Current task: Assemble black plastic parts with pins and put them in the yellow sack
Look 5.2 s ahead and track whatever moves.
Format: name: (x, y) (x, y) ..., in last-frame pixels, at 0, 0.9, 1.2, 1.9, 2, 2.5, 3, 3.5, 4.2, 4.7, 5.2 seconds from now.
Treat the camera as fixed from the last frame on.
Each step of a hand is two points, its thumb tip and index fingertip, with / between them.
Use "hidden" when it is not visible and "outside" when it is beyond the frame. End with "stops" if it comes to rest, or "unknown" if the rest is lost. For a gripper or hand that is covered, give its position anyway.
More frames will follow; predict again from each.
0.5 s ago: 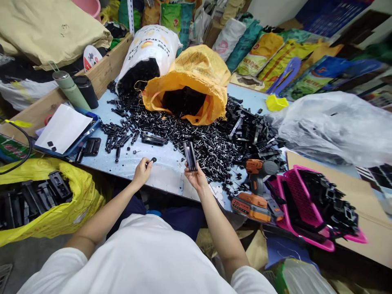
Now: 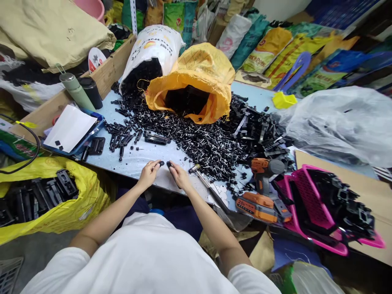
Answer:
black plastic latch base: (172, 169) (177, 167) (175, 164) (166, 171) (165, 172) (162, 172) stops
short black plastic lever: (159, 164) (170, 161) (170, 157) hidden hidden hidden hidden hidden (156, 180) stops
long black plastic arm: hidden hidden hidden (246, 120) (247, 119) (146, 154) (136, 150) (178, 183) (178, 178) (178, 178) (173, 177)
left hand: (159, 164)/(161, 160) (169, 162)/(171, 153) (168, 159)/(171, 151) (164, 171)/(167, 167) (165, 173)/(167, 168) (173, 177)/(172, 170) (172, 176)/(172, 171) (174, 180)/(175, 172) (171, 161)/(168, 155) (149, 155)/(153, 154) (148, 167)/(149, 162)
right hand: (170, 168)/(168, 161) (177, 165)/(175, 152) (172, 165)/(173, 151) (247, 127)/(243, 127) (241, 129)/(238, 126) (174, 156)/(169, 147) (142, 150)/(138, 147) (182, 188)/(184, 184) (181, 169)/(183, 167) (181, 167)/(180, 166) (175, 173)/(174, 169)

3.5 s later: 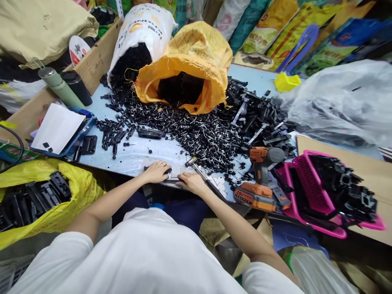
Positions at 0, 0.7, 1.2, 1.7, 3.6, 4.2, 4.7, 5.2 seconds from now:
black plastic latch base: (158, 170) (159, 169) (159, 169) (156, 169) (173, 188) (147, 142) stops
long black plastic arm: (175, 179) (175, 174) (175, 174) (169, 173) hidden hidden hidden hidden
black plastic latch base: hidden hidden hidden hidden hidden hidden (176, 111) (165, 168)
left hand: (170, 177)/(171, 168) (166, 157)/(163, 151) (144, 153)/(148, 151) (142, 164)/(143, 160) (164, 193)/(174, 173) (144, 118)/(147, 118) (134, 119)/(136, 117) (142, 148)/(145, 149)
right hand: (178, 184)/(181, 180) (177, 165)/(179, 162) (177, 163)/(176, 162) (170, 169)/(170, 165) (162, 160)/(160, 156) (166, 99)/(173, 98) (183, 117)/(182, 114) (169, 156)/(178, 152)

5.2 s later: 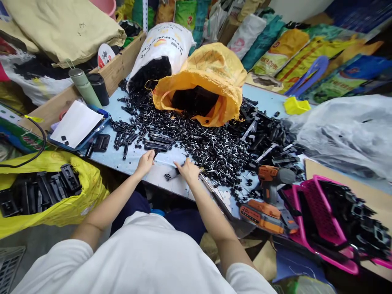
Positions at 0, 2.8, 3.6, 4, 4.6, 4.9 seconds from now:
black plastic latch base: (173, 174) (174, 177) (166, 177) (166, 177) (164, 179) (168, 178)
left hand: (154, 152)/(156, 153) (172, 177)/(177, 174) (175, 181)/(177, 174) (175, 181)/(177, 176) (178, 190)/(177, 181) (184, 187)/(183, 177)
right hand: (178, 163)/(187, 159) (249, 137)/(263, 137) (187, 198)/(191, 189) (188, 195)/(194, 191) (184, 190)/(185, 187) (185, 191)/(189, 189)

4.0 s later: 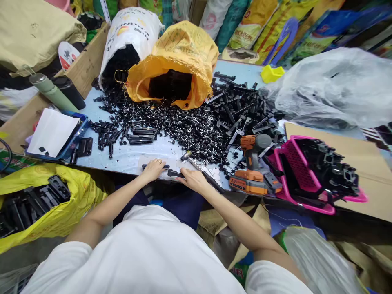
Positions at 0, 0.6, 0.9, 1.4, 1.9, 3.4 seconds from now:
black plastic latch base: (156, 167) (153, 169) (156, 167) (159, 168) (157, 169) (170, 194)
left hand: (164, 169)/(165, 164) (167, 176)/(165, 168) (173, 173)/(171, 164) (157, 150)/(159, 149) (141, 164)/(142, 163) (159, 176)/(160, 180)
right hand: (177, 179)/(183, 175) (172, 175)/(174, 172) (174, 176)/(178, 173) (178, 151)/(178, 149) (172, 164)/(173, 165) (179, 193)/(182, 183)

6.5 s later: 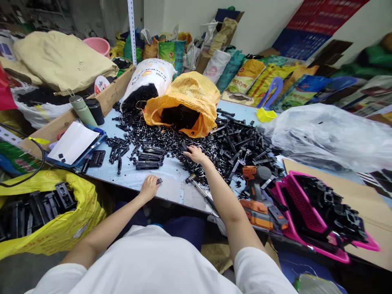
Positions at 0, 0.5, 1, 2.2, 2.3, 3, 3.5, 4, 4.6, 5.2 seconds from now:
black plastic latch base: (186, 149) (167, 183) (171, 181) (168, 187) (164, 185) (161, 185) (160, 185) (164, 187) (162, 187) (155, 189)
short black plastic lever: (158, 181) (156, 178) (160, 177) hidden hidden hidden hidden (151, 193) (152, 192) hidden
long black plastic arm: hidden hidden hidden (237, 164) (232, 162) (180, 198) (178, 194) (181, 195) (174, 190) (189, 195)
left hand: (159, 184)/(160, 178) (156, 179)/(158, 174) (161, 178)/(164, 173) (162, 184)/(169, 182) (160, 184)/(165, 181) (176, 200)/(174, 186) (174, 197)/(171, 187) (175, 157)/(176, 159) (151, 179)/(150, 182) (157, 194)/(151, 197)
right hand: (184, 151)/(187, 150) (166, 187)/(166, 177) (170, 177)/(166, 168) (230, 165)/(235, 161) (229, 166)/(236, 163) (183, 201)/(186, 198) (184, 196)/(186, 193) (186, 168)/(185, 169) (177, 186)/(175, 188) (156, 187)/(150, 179)

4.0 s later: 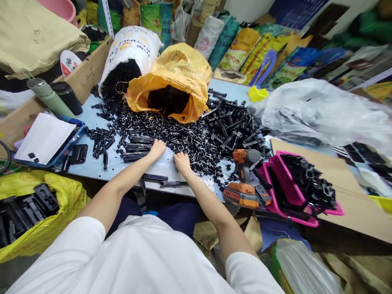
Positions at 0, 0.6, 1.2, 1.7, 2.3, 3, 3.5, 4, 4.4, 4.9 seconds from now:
black plastic latch base: (156, 177) (153, 178) (146, 181) (145, 180) (162, 180) (161, 213) (135, 161) (131, 159) stops
long black plastic arm: (173, 184) (165, 181) (179, 186) (179, 186) (171, 186) hidden hidden hidden hidden hidden
black plastic latch base: hidden hidden hidden hidden hidden hidden hidden hidden (159, 157) (160, 171)
short black plastic lever: hidden hidden hidden hidden hidden hidden hidden hidden (114, 142) (149, 172)
left hand: (165, 146)/(166, 147) (140, 172)/(139, 175) (148, 186)/(142, 189) (148, 184)/(144, 186) (160, 182)/(157, 176) (140, 209)/(156, 204) (138, 166)/(142, 160) (108, 137)/(106, 138) (110, 145)/(110, 143) (152, 171)/(149, 165)
right hand: (177, 157)/(176, 157) (168, 176)/(166, 179) (146, 179)/(139, 172) (152, 178)/(142, 170) (172, 187)/(181, 186) (165, 196)/(153, 189) (154, 122)/(155, 120) unknown

